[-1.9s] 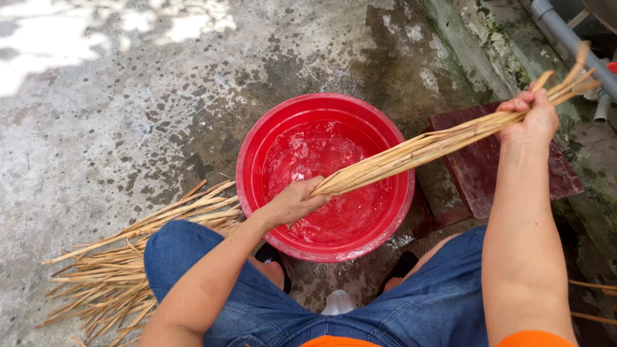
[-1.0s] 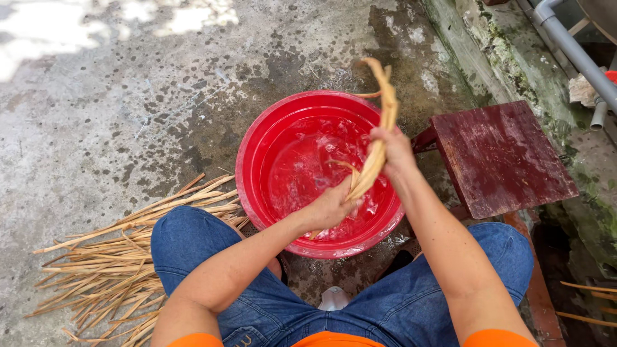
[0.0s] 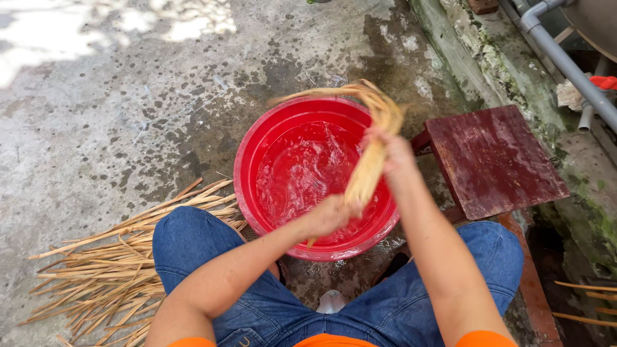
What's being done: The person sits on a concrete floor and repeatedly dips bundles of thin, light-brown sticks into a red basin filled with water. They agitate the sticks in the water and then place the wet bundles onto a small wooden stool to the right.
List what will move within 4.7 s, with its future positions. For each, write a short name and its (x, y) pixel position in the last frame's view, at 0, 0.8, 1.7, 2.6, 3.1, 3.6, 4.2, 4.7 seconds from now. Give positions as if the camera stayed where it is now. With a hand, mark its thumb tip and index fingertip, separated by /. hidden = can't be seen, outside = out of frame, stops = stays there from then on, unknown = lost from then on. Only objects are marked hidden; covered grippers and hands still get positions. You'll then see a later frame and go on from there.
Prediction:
bundle of light-brown sticks: (378, 140) (342, 144) (369, 114) (382, 137) (341, 147) (412, 169) (332, 144) (364, 145)
left hand: (363, 200)/(361, 214) (338, 166)/(342, 187) (325, 172)/(331, 172) (337, 189)/(338, 186) (350, 188)/(348, 202) (369, 237)/(368, 225) (333, 157)/(336, 178) (361, 188)/(366, 190)
right hand: (373, 128)/(371, 126) (344, 149)/(330, 157) (447, 98)/(433, 114) (459, 102)/(437, 104) (332, 158)/(330, 153) (451, 107)/(440, 110) (343, 150)/(332, 162) (384, 134)/(364, 137)

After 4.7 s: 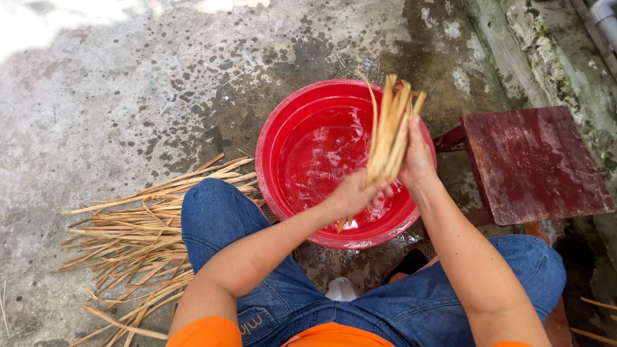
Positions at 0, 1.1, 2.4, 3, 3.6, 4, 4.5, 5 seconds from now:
bundle of light-brown sticks: (390, 135) (399, 159) (372, 134) (433, 172) (415, 170) (338, 157) (345, 165) (351, 174)
left hand: (382, 179)/(388, 181) (393, 195)/(385, 202) (374, 161)/(373, 177) (374, 248)/(362, 241) (278, 216)/(273, 216) (273, 167)/(273, 156) (305, 198)/(302, 196) (324, 193)/(314, 203)
right hand: (413, 125)/(391, 126) (416, 119)/(411, 122) (360, 145)/(349, 140) (466, 114)/(455, 114) (535, 126)/(528, 121) (393, 132)/(421, 115) (340, 202)/(354, 174) (359, 186)/(354, 193)

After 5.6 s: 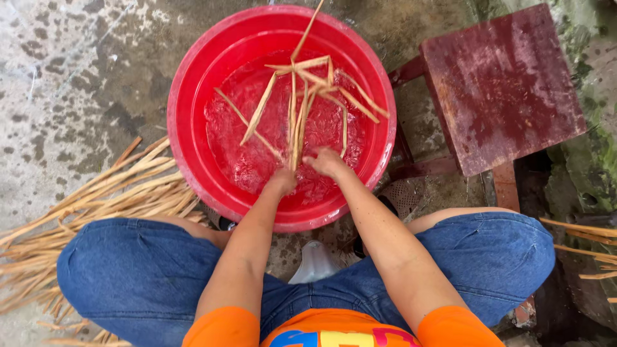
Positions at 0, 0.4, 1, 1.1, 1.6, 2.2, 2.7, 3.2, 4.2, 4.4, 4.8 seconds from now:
bundle of light-brown sticks: (301, 111) (311, 115) (309, 99) (303, 102) (294, 96) (268, 119) (288, 111) (582, 77) (522, 106) (514, 88) (514, 88)
left hand: (295, 175)/(297, 162) (321, 160)/(322, 149) (294, 177)/(295, 168) (316, 171)/(317, 171) (277, 156)/(275, 155) (292, 115)/(296, 118) (183, 1)/(195, 5) outside (171, 252)/(157, 220) (166, 235)/(156, 224) (185, 220)/(171, 205)
right hand: (294, 154)/(309, 142) (303, 134)/(299, 146) (311, 134)/(319, 131) (295, 142)/(301, 137) (325, 140)/(333, 139) (299, 166)/(304, 163) (399, 144)/(403, 132) (542, 121)/(542, 119) (515, 113)/(530, 90) (489, 103)/(499, 78) (462, 93)/(468, 66)

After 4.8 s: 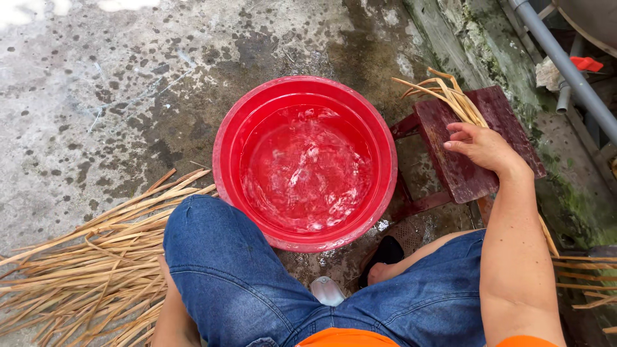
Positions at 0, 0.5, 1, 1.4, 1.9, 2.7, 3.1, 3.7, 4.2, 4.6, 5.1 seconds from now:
bundle of light-brown sticks: hidden hidden (129, 203) (173, 96) (280, 133) (271, 138) (271, 158) (292, 154) (307, 132) (306, 142) (314, 147)
left hand: (192, 255)/(182, 239) (189, 258)/(183, 246) (145, 215)/(133, 220) (171, 113)/(159, 102) (299, 179)/(296, 148) (299, 175)/(294, 177) (291, 188)/(284, 198) (303, 179)/(297, 188) (293, 154)/(289, 152) (295, 166)/(303, 174) (310, 194)/(310, 191)
right hand: (448, 147)/(450, 128) (446, 146)/(447, 128) (447, 145)/(447, 125) (445, 144)/(444, 125) (432, 147)/(432, 129) (294, 169)/(295, 163) (294, 197)/(303, 194) (301, 204)/(296, 195) (297, 177)/(297, 170) (301, 183)/(299, 181) (317, 200)/(318, 197)

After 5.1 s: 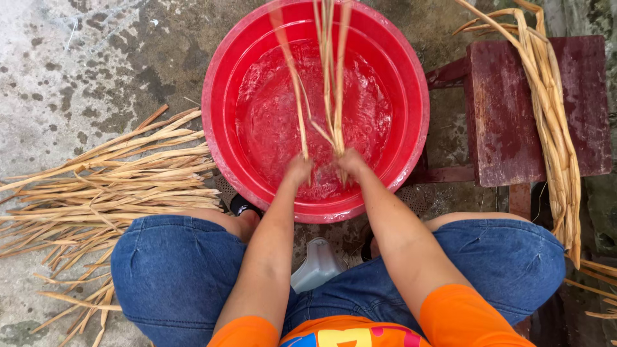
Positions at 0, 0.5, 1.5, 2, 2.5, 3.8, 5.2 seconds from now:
bundle of light-brown sticks: (328, 92) (337, 81) (319, 105) (317, 85) (284, 106) (377, 62) (295, 88)
left hand: (317, 147)/(317, 144) (317, 122)/(319, 127) (316, 155)/(315, 156) (316, 125)/(307, 127) (332, 159)/(332, 163) (326, 51)/(318, 70) (291, 53)/(297, 60)
right hand: (324, 154)/(326, 151) (335, 114)/(334, 108) (317, 155)/(315, 163) (313, 121)/(298, 129) (314, 156)/(324, 166) (395, 122)/(386, 101) (322, 159)/(329, 150)

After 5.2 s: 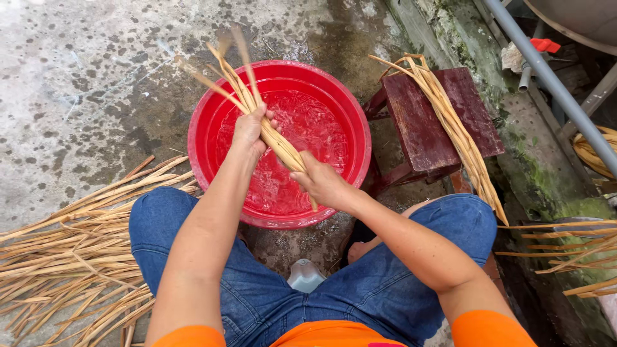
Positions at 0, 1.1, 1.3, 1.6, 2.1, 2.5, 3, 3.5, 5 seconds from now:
bundle of light-brown sticks: (265, 125) (303, 107) (286, 127) (286, 112) (244, 112) (229, 127) (291, 121) (242, 139) (339, 126)
left hand: (260, 102)/(265, 108) (263, 99)/(278, 122) (301, 119)/(303, 123) (298, 114)/(299, 112) (233, 80)/(237, 85) (159, 71)/(170, 75) (305, 113)/(307, 119) (190, 82)/(195, 85) (333, 174)/(331, 178)
right hand: (293, 175)/(299, 170) (311, 140)/(305, 132) (287, 153)/(284, 139) (290, 152)/(289, 150) (287, 168)/(286, 163) (317, 170)/(312, 170) (292, 156)/(290, 157) (306, 183)/(300, 180) (333, 108)/(329, 110)

